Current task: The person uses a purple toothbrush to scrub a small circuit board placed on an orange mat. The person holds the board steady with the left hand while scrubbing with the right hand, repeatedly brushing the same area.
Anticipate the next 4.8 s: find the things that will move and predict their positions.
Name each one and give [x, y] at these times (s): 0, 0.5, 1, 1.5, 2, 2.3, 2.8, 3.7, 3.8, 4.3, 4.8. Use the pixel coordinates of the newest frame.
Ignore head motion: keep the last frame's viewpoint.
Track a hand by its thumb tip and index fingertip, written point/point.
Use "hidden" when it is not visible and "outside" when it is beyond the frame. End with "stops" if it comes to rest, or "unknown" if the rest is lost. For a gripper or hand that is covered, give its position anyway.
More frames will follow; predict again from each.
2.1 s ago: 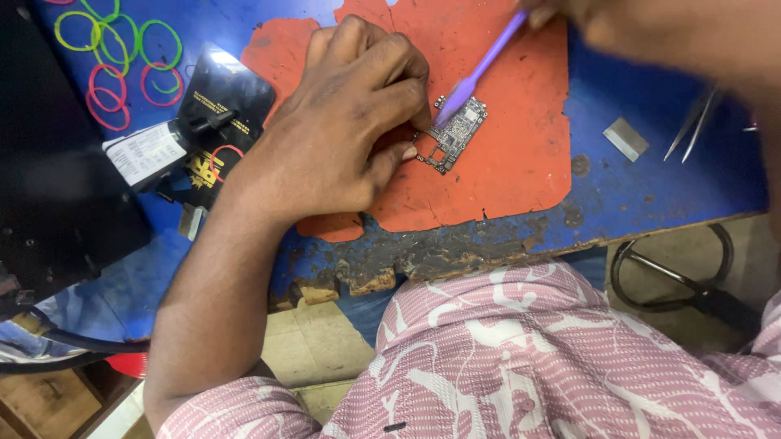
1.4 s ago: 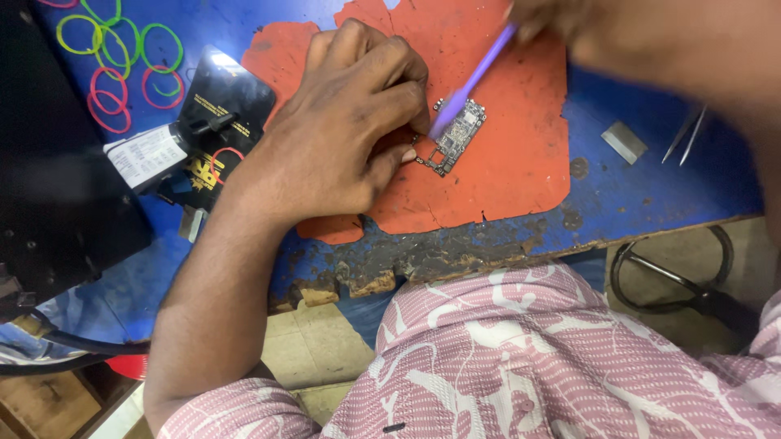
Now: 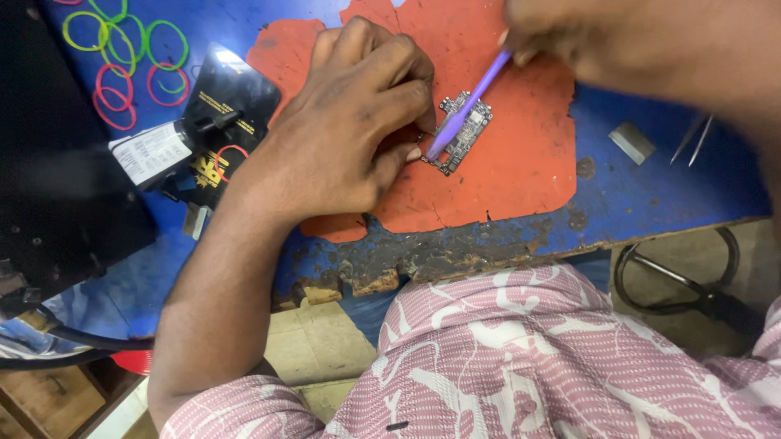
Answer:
purple toothbrush: [470, 104] [499, 71] [513, 69] [478, 118] [497, 90] [510, 72] [488, 99] [469, 106] [489, 80] [456, 118] [488, 86]
small circuit board: [459, 133] [459, 133] [461, 132] [458, 132] [452, 133] [450, 136] [445, 137] [436, 144] [434, 145] [438, 140] [446, 141]
left hand: [404, 157]/[418, 132] [408, 158]/[416, 135] [411, 159]/[418, 132] [406, 161]/[416, 133] [406, 160]/[407, 137] [402, 164]/[410, 136] [400, 166]/[406, 137] [382, 139]/[410, 133] [378, 140]/[407, 135] [383, 136]/[412, 132] [389, 137]/[418, 133]
right hand: [559, 51]/[541, 56] [557, 24]/[545, 38] [561, 20]/[546, 44] [559, 14]/[556, 44] unknown

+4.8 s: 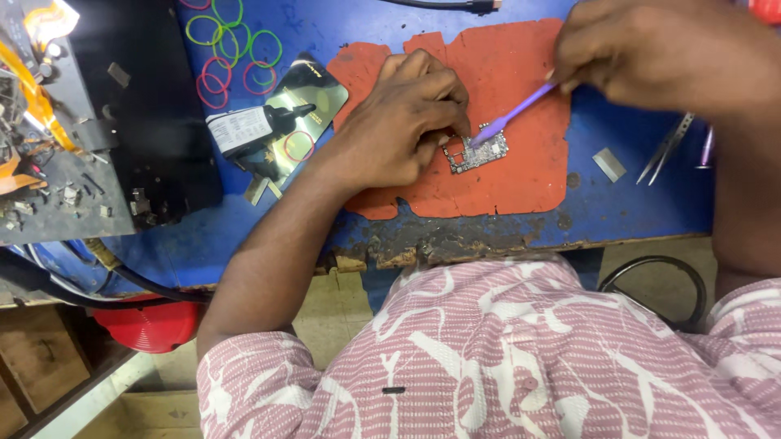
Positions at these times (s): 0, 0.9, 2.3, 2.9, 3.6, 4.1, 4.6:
purple toothbrush: [512, 115] [518, 113] [494, 136] [485, 141] [508, 112] [484, 144] hidden
left hand: [430, 142]/[456, 140] [426, 143]/[451, 140] [426, 140]/[448, 135] [429, 150]/[445, 135] [423, 152]/[443, 133] [434, 160]/[445, 131] [440, 160]/[444, 133]
right hand: [586, 74]/[567, 78] [574, 76]/[564, 78] [576, 88]/[553, 96] [563, 107]/[545, 109] [566, 94]/[537, 85] [571, 105]/[541, 101] unknown

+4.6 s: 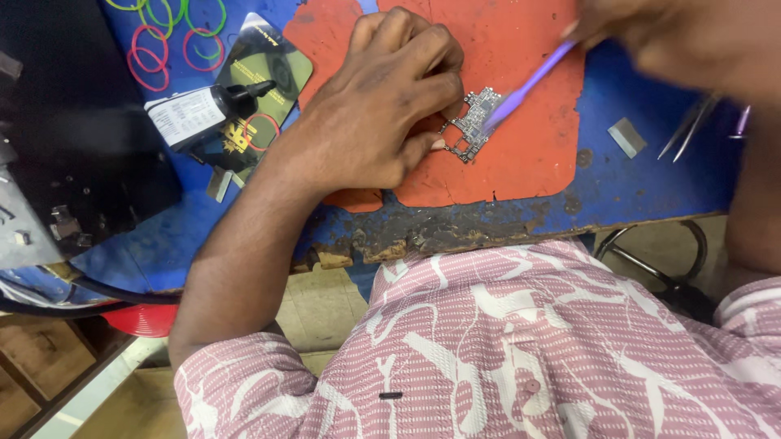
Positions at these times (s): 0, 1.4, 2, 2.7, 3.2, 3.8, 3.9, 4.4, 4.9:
purple toothbrush: hidden [491, 105] [496, 97] [526, 65] [506, 93] [500, 104] [530, 67] [494, 109] [495, 113]

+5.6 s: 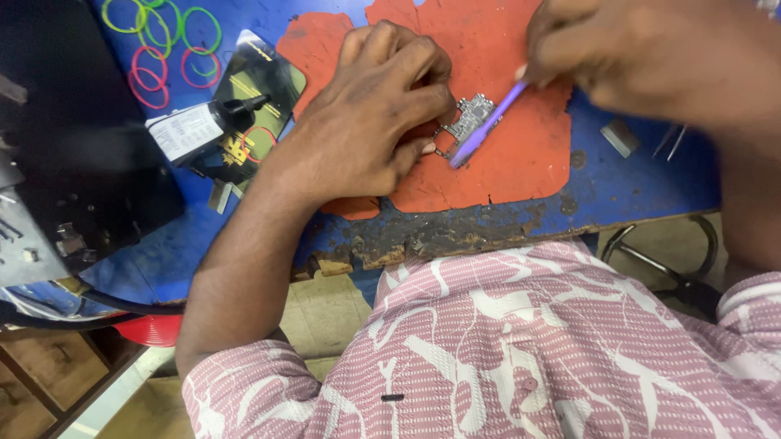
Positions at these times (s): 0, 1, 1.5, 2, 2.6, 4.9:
purple toothbrush: [491, 123] [482, 124] [477, 124] [497, 85] [509, 74] [480, 119]

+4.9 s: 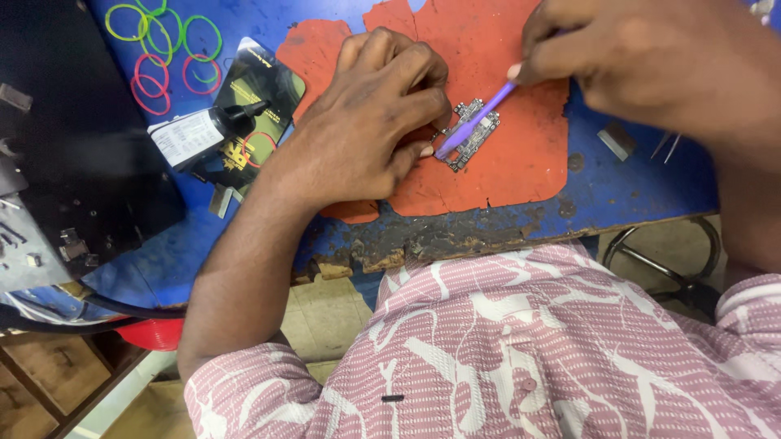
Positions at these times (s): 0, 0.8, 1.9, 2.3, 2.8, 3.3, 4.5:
purple toothbrush: [476, 119] hidden [498, 124] [520, 86] [475, 119] [487, 88] hidden

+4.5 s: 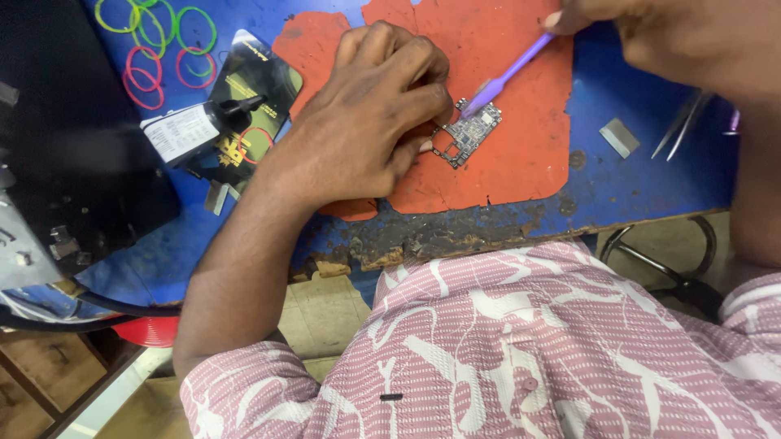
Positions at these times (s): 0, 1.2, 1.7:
purple toothbrush: hidden [514, 75] [482, 123]

